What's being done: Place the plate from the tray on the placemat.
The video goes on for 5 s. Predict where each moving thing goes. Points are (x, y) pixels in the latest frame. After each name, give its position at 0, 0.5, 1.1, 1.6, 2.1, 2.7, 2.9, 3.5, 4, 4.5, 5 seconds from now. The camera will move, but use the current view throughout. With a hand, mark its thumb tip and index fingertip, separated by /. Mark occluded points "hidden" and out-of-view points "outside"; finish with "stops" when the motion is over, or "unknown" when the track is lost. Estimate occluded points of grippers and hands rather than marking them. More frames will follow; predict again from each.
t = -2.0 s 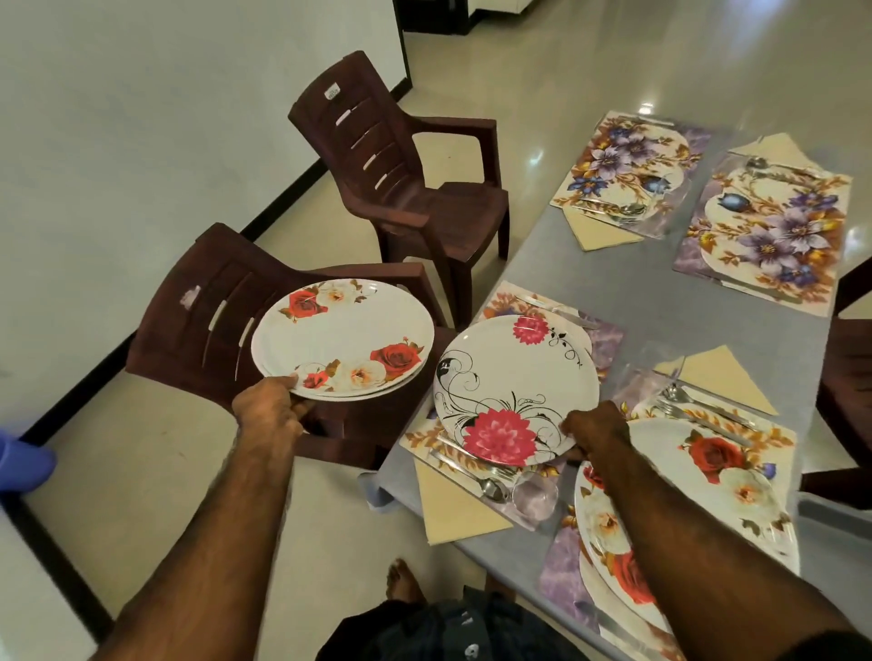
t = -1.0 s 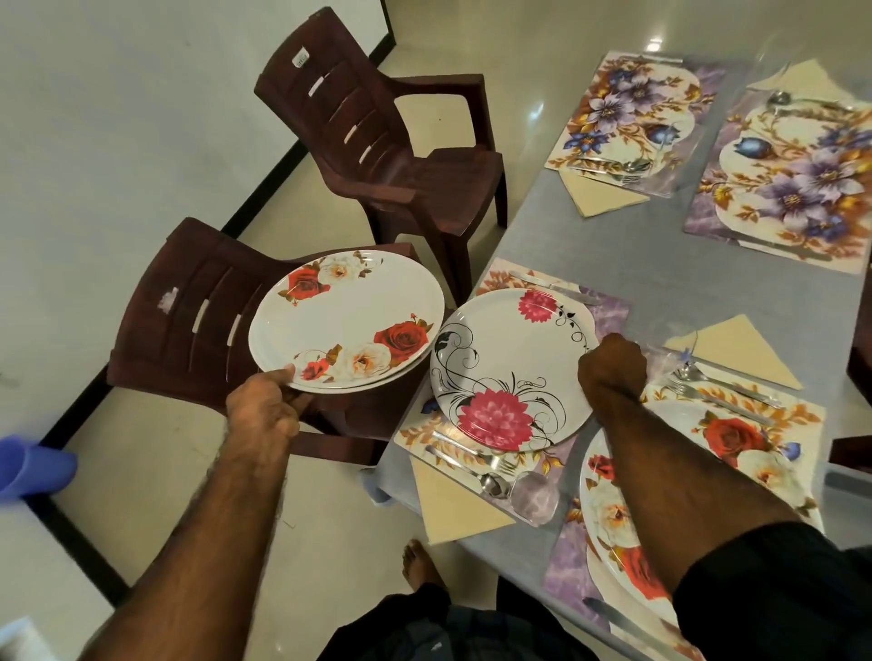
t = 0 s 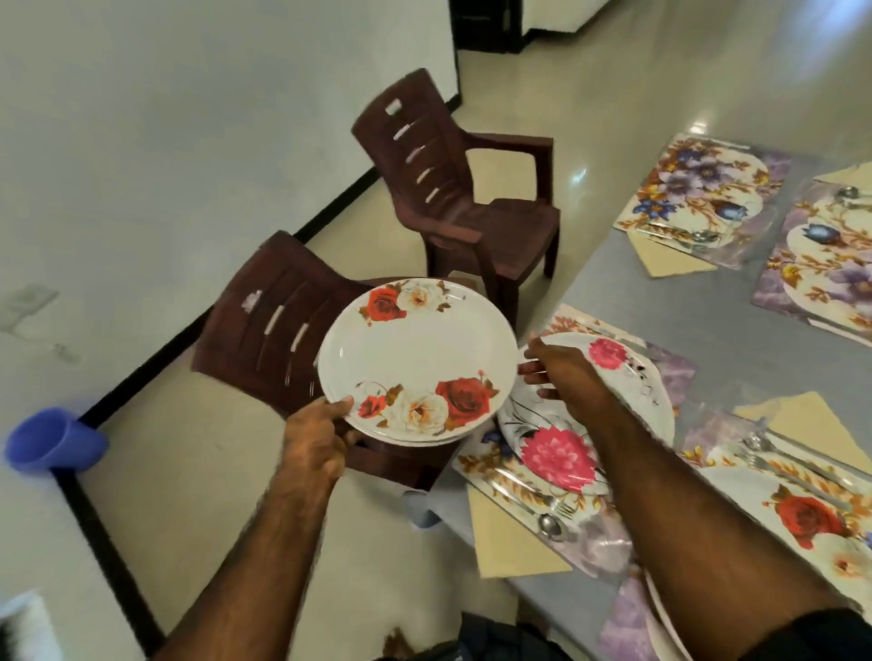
white plate with red roses: (417, 360) (196, 436) (65, 451) (65, 344) (138, 239) (247, 150) (274, 127) (364, 84) (452, 40) (534, 34) (632, 61)
white plate with red roses: (417, 365) (162, 451) (25, 460) (32, 341) (103, 228) (222, 132) (251, 109) (349, 59) (438, 12) (528, 1) (640, 7)
left hand: (355, 407)/(358, 398) (83, 520)/(97, 501) outside outside (52, 237)/(59, 233) (181, 134)/(189, 136) (214, 107)/(221, 109) (325, 45)/(330, 51) (413, 4)/(417, 6) outside outside
right hand: (527, 336)/(523, 360) (247, 409)/(263, 403) (98, 409)/(117, 400) (95, 307)/(100, 305) (150, 225)/(154, 221) (254, 134)/(260, 132) (280, 113)/(286, 111) (366, 74)/(374, 75) (457, 23)/(467, 23) (537, 14)/(537, 19) (625, 33)/(630, 38)

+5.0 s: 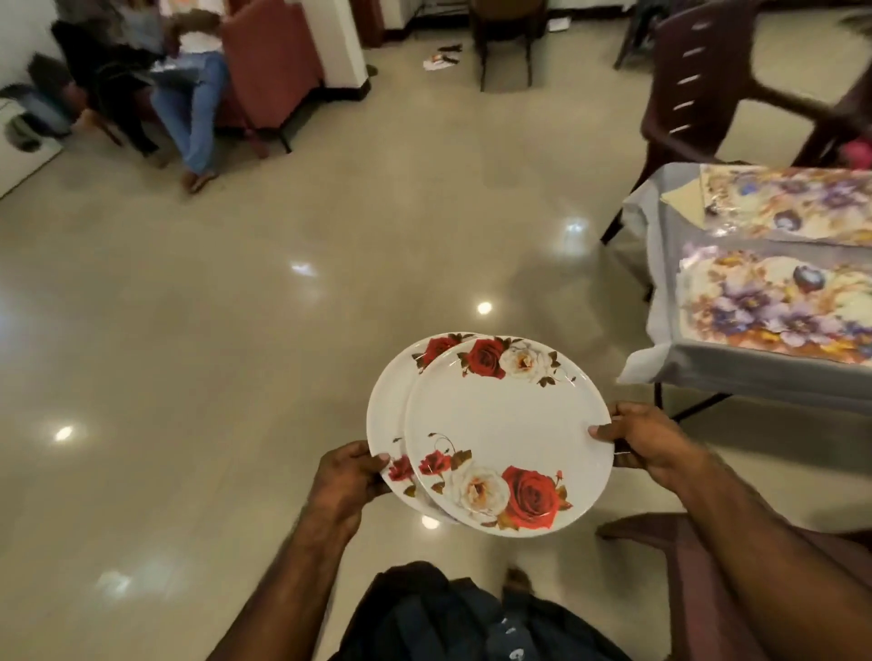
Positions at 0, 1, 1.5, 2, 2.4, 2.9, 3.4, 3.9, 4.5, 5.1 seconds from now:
white plate with red roses: (508, 435) (802, 332) (774, 313) (770, 326) (762, 313) (763, 317) (781, 305) stops
white plate with red roses: (466, 427) (700, 143) (782, 102) (802, 105) (825, 105) (828, 107) (798, 91) (755, 48) (829, 150) (828, 152)
left hand: (389, 464)/(392, 453) (620, 173)/(621, 167) (690, 137)/(688, 133) (708, 134)/(705, 132) (724, 132)/(723, 129) (727, 134)/(727, 129) (701, 109)/(706, 107) (690, 58)/(694, 63) (753, 94)/(745, 106) (779, 152)/(775, 151)
right hand: (589, 435)/(591, 424) (795, 371)/(814, 371) (800, 345)/(802, 364) (818, 357)/(814, 378) (807, 349)/(819, 366) (807, 351)/(818, 368) (865, 146)/(833, 174) (802, 119)/(799, 124) (811, 206)/(810, 221) (818, 228)/(822, 242)

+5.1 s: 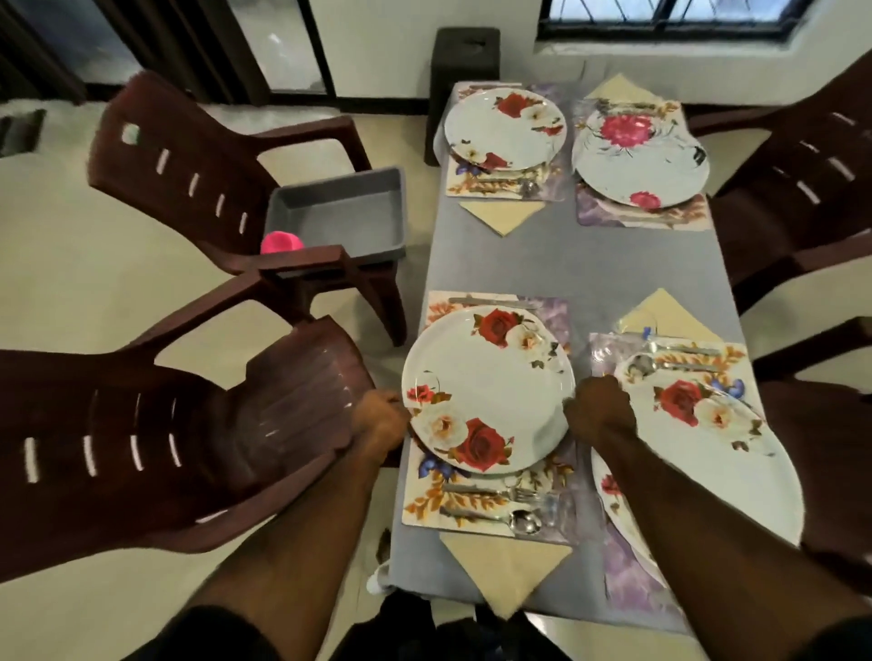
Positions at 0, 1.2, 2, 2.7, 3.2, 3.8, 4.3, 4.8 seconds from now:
white plate with red roses: (488, 388) (508, 385) stops
left hand: (407, 408)/(409, 415) (317, 520)/(284, 481) outside outside outside outside (45, 77)/(59, 76) (183, 23)/(193, 22)
right hand: (569, 405)/(579, 401) (391, 431)/(408, 398) outside outside outside outside/(10, 200) (83, 101)/(109, 104) (199, 41)/(225, 50)

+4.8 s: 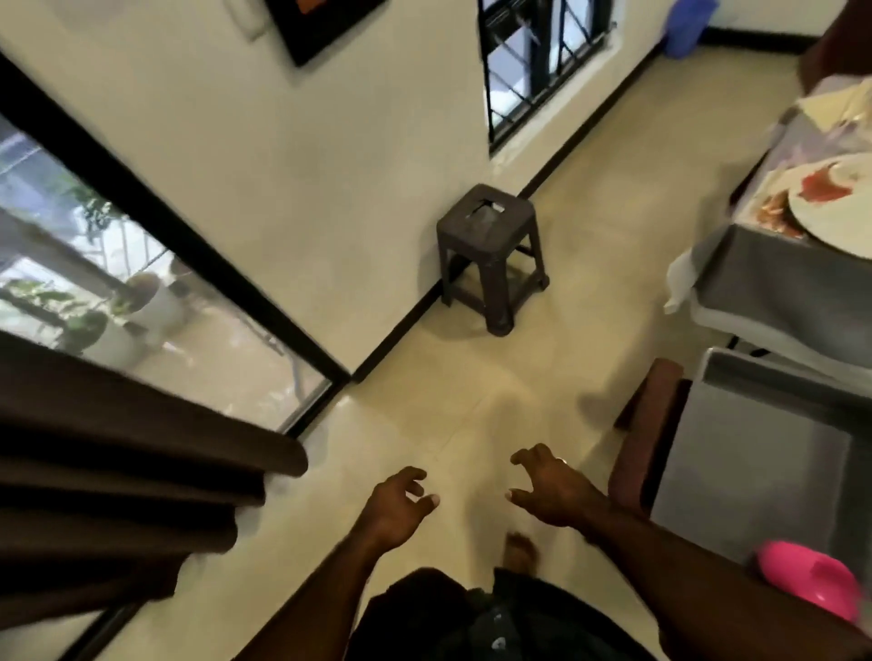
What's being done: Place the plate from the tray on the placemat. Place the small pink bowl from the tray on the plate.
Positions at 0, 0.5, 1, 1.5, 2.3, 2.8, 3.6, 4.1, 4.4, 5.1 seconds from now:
small pink bowl: (812, 579) (812, 579) (812, 579) (812, 579) outside outside outside outside outside outside
small pink bowl: hidden hidden hidden hidden hidden outside (693, 2) (809, 12) outside outside
left hand: (438, 498)/(427, 480) (546, 331)/(545, 322) (682, 380)/(685, 381) (780, 480)/(784, 478) (836, 443)/outside outside (674, 12)/(687, 6) (782, 29)/(797, 19) outside outside
right hand: (507, 493)/(514, 460) (647, 389)/(669, 397) (699, 469)/(724, 501) (818, 559)/(780, 564) outside outside (737, 2)/(739, 6) outside outside outside

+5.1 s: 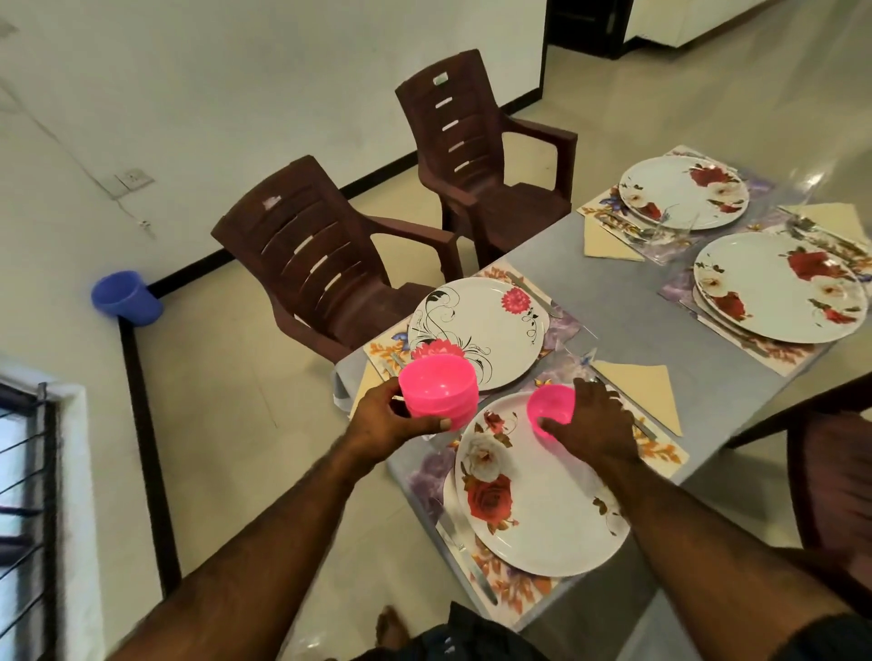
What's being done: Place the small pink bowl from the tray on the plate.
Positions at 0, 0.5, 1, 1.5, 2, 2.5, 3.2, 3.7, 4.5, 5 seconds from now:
small pink bowl: (439, 384) (453, 385) (413, 394) (263, 382) (372, 272) (462, 350) (444, 347) (451, 348) (365, 316) hidden
small pink bowl: hidden hidden hidden hidden (312, 316) (376, 295) (375, 284) (374, 282) (230, 300) (111, 284)
left hand: (452, 423)/(425, 376) (466, 425)/(433, 377) (423, 436)/(398, 378) (280, 424)/(282, 362) (308, 345)/(305, 300) (374, 315)/(371, 283) (373, 300)/(369, 271) (370, 300)/(367, 266) (216, 318)/(217, 288) (91, 291)/(88, 271)
right hand: (538, 425)/(582, 396) (544, 449)/(573, 393) (470, 362)/(477, 376) (324, 367)/(330, 362) (420, 293)/(425, 291) (488, 361)/(503, 358) (445, 362)/(478, 329) (455, 385)/(471, 338) (252, 298)/(260, 295) (142, 286)/(144, 285)

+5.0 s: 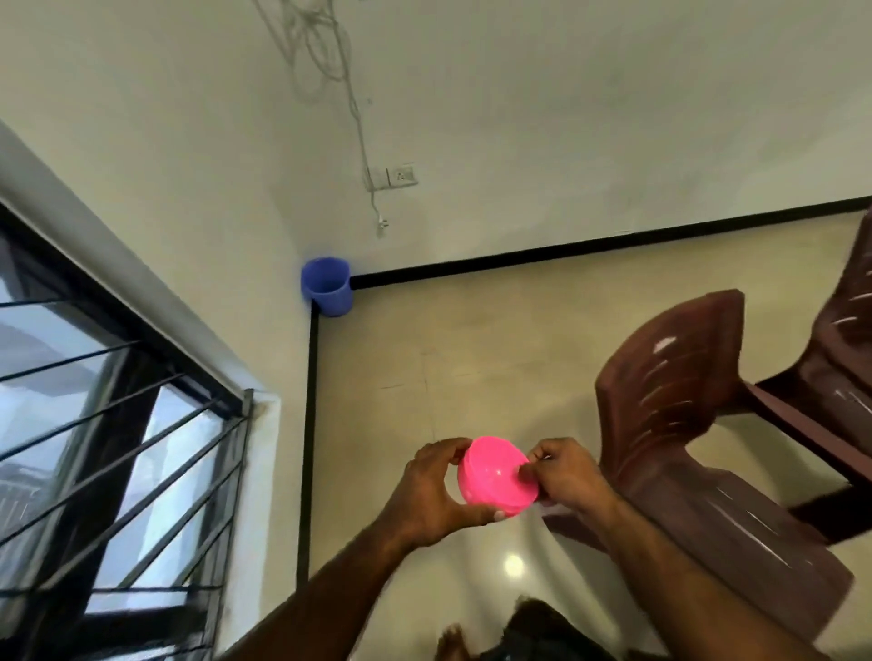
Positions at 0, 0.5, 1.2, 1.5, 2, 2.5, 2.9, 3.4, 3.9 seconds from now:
small pink bowl: (499, 474) (462, 315) (579, 209) (642, 220) (781, 153) outside outside outside outside
small pink bowl: hidden (457, 317) (544, 179) (631, 165) (734, 130) outside outside outside outside
left hand: (505, 520)/(475, 441) (464, 332)/(443, 296) (541, 188)/(538, 173) (626, 167)/(623, 163) (734, 131)/(727, 129) outside outside outside outside
right hand: (526, 480)/(532, 481) (481, 316)/(486, 318) (588, 214)/(586, 224) (652, 223)/(649, 231) (796, 154)/(794, 162) outside outside outside outside

